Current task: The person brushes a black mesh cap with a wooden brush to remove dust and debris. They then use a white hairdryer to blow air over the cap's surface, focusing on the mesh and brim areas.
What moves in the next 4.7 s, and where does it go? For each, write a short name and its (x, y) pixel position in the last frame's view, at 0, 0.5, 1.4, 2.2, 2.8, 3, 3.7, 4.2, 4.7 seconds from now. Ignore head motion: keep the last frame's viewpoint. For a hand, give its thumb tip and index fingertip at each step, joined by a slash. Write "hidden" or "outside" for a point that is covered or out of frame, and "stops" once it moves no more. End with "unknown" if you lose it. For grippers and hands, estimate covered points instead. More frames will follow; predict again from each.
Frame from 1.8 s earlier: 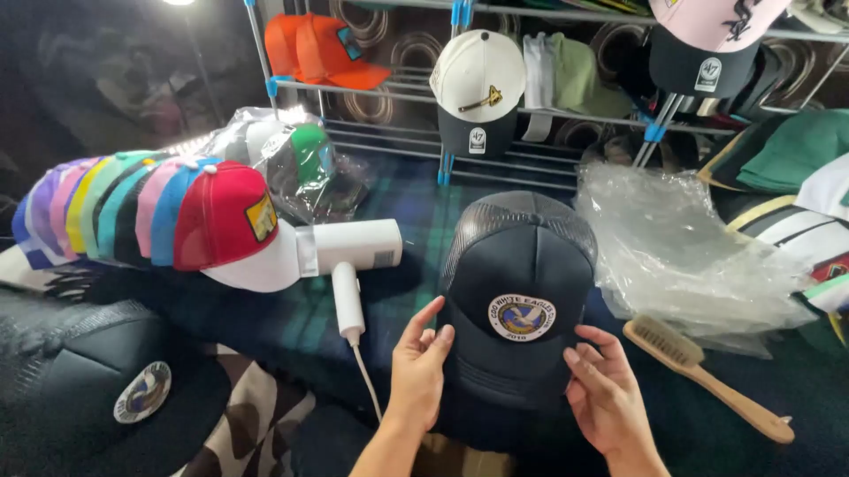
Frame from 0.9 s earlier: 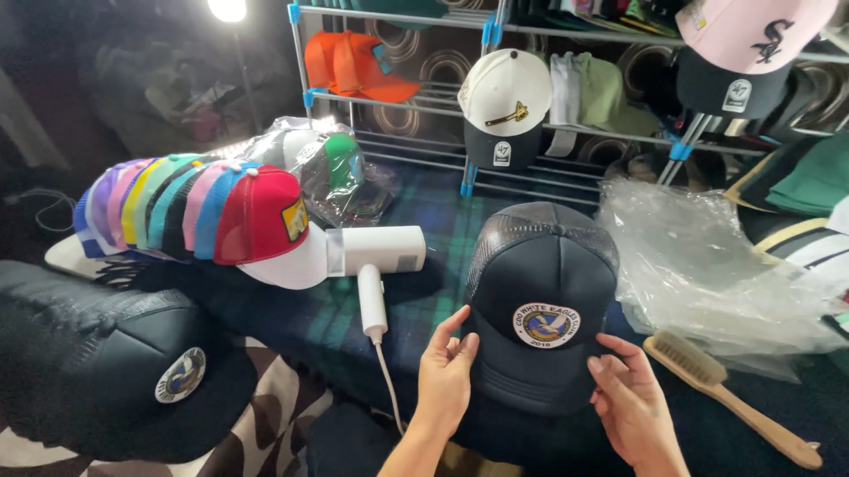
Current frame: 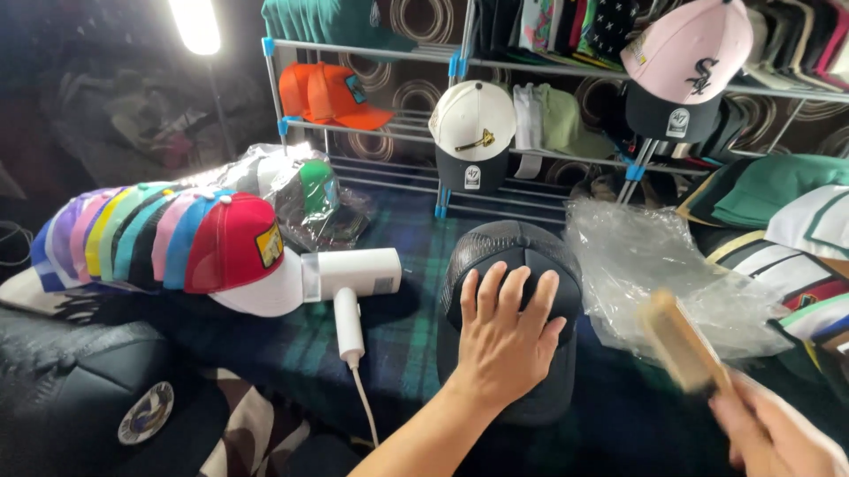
wooden brush: (710, 371) (562, 232) (584, 282) (589, 237) (610, 282) (588, 350) (578, 283) (588, 260) (588, 356)
left hand: (557, 320)/(550, 278) (553, 334)/(543, 294) (549, 305)/(534, 285) stops
right hand: (722, 399)/(717, 373) (571, 235)/(564, 230) (578, 278)/(569, 296) (605, 244)/(601, 232) (621, 296)/(615, 276) (591, 361)/(582, 354) (595, 304)/(593, 282) (599, 271)/(593, 260) (584, 375)/(585, 356)

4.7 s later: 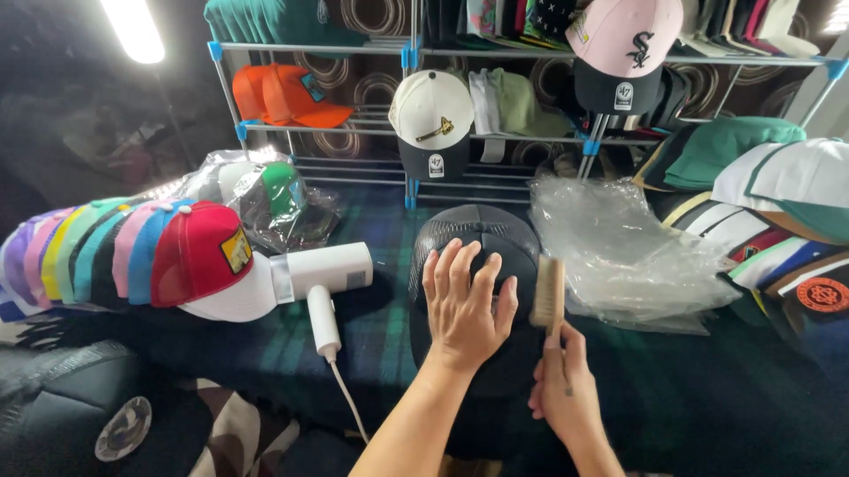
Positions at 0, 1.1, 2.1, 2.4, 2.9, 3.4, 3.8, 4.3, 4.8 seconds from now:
wooden brush: (552, 322) (573, 243) (430, 218) (483, 223) (405, 212) (399, 258) (434, 207) (413, 248) (394, 310)
left hand: (511, 279)/(497, 259) (513, 281)/(496, 256) (441, 225)/(439, 230) (484, 237)/(463, 242) (388, 224)/(391, 222) (396, 259)/(395, 253) (421, 210)/(422, 218) (408, 275)/(393, 239) (389, 326)/(382, 304)
right hand: (550, 340)/(552, 323) (588, 260)/(585, 248) (449, 275)/(450, 235) (452, 290)/(450, 270) (451, 291)/(450, 272) (451, 291)/(451, 271) (456, 292)/(453, 272) (450, 274)/(465, 253) (451, 278)/(465, 259)

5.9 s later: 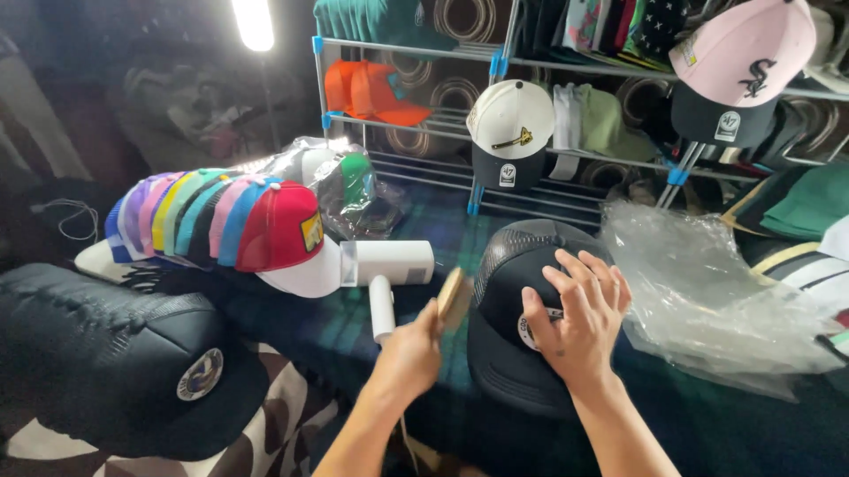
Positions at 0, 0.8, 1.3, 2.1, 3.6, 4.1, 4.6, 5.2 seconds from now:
wooden brush: (444, 315) (502, 219) (497, 225) (472, 295) (448, 284) (475, 270) (445, 276) (572, 270)
left hand: (437, 322)/(438, 302) (498, 216)/(492, 228) (484, 230)/(486, 234) (468, 317)/(457, 282) (443, 278)/(443, 276) (456, 301)/(479, 257) (442, 279)/(440, 275) (583, 303)/(560, 287)
right hand: (530, 291)/(547, 278) (527, 290)/(548, 270) (527, 289)/(545, 270) (530, 293)/(547, 278) (529, 288)/(545, 273) (532, 292)/(545, 280) (534, 293)/(545, 277) (589, 319)/(594, 268)

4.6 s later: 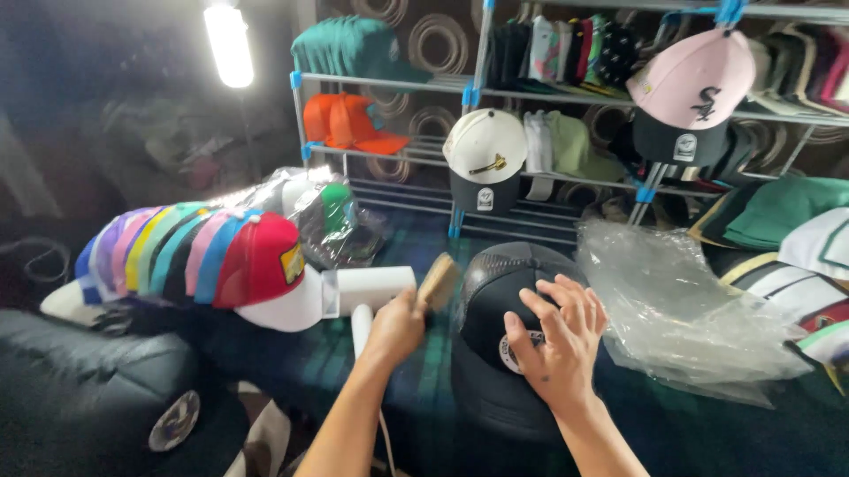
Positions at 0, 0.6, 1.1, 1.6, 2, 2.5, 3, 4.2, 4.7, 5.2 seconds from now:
wooden brush: (427, 299) (547, 288) (584, 294) (612, 299) (633, 369) (493, 418) (542, 427) (576, 401) (503, 385) (501, 360)
left hand: (425, 303)/(422, 298) (558, 319)/(536, 305) (563, 343)/(547, 302) (541, 364)/(527, 321) (482, 392)/(457, 370) (471, 414)/(471, 408) (464, 415)/(474, 418) (485, 407)/(497, 409) (484, 410)/(490, 421) (486, 409)/(493, 418)
right hand: (513, 312)/(523, 295) (566, 335)/(568, 285) (576, 270)/(582, 272) (615, 291)/(600, 287) (644, 388)/(647, 371) (518, 445)/(506, 400) (566, 455)/(562, 437) (599, 426)/(593, 408) (528, 414)/(510, 376) (525, 388)/(518, 365)

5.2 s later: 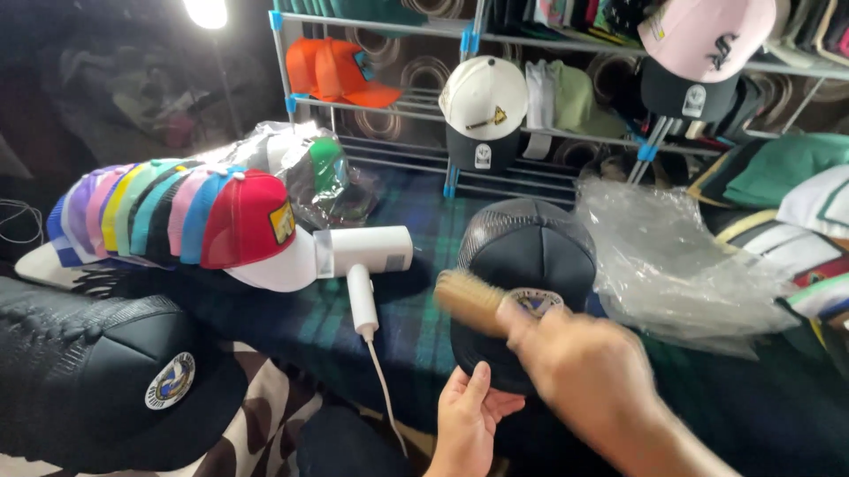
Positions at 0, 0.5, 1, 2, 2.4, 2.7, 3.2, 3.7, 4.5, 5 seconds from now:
wooden brush: (501, 318) (553, 300) (602, 371) (608, 305) (610, 320) (557, 310) (626, 314) (583, 270) (583, 210) (569, 205)
right hand: (525, 344)/(519, 322) (584, 326)/(578, 300) (610, 399)/(615, 381) (614, 316)/(596, 332) (617, 337)/(600, 344) (577, 345)/(580, 324) (625, 335)/(611, 329) (604, 299)/(603, 273) (598, 214)/(585, 218) (591, 210)/(576, 205)

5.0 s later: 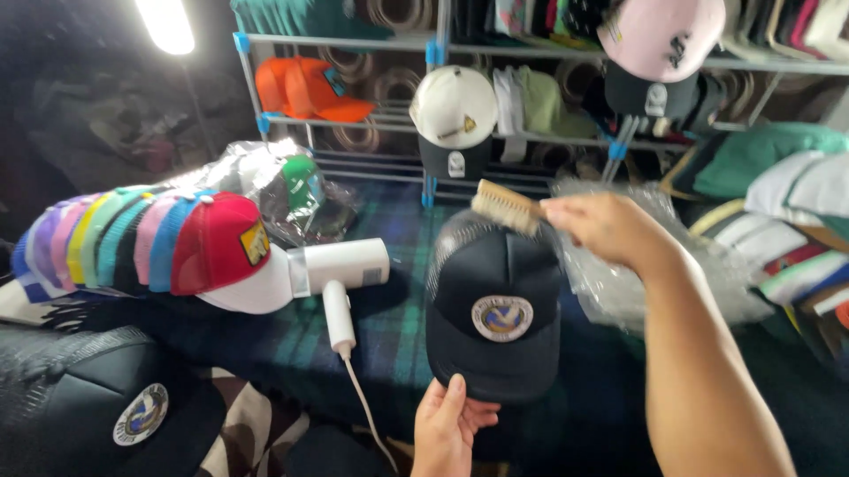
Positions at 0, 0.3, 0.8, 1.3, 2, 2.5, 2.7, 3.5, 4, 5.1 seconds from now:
wooden brush: (533, 213) (566, 262) (575, 301) (599, 336) (575, 266) (499, 231) (480, 195) (448, 207) (423, 235) (397, 284)
left hand: (458, 381)/(472, 375) (457, 379)/(471, 376) (457, 384)/(470, 377) (460, 382)/(472, 370) (474, 342)/(473, 326) (504, 233)/(496, 194) (467, 199)/(470, 207) (425, 221)/(428, 217) (411, 247)/(414, 252) (398, 306)/(389, 282)
right hand: (553, 218)/(542, 213) (560, 250)/(568, 265) (600, 293)/(577, 294) (602, 350)/(606, 329) (569, 301)/(582, 274) (502, 301)/(509, 271) (502, 302)/(509, 272) (503, 300)/(508, 271) (504, 303)/(508, 275) (518, 290)/(518, 273)

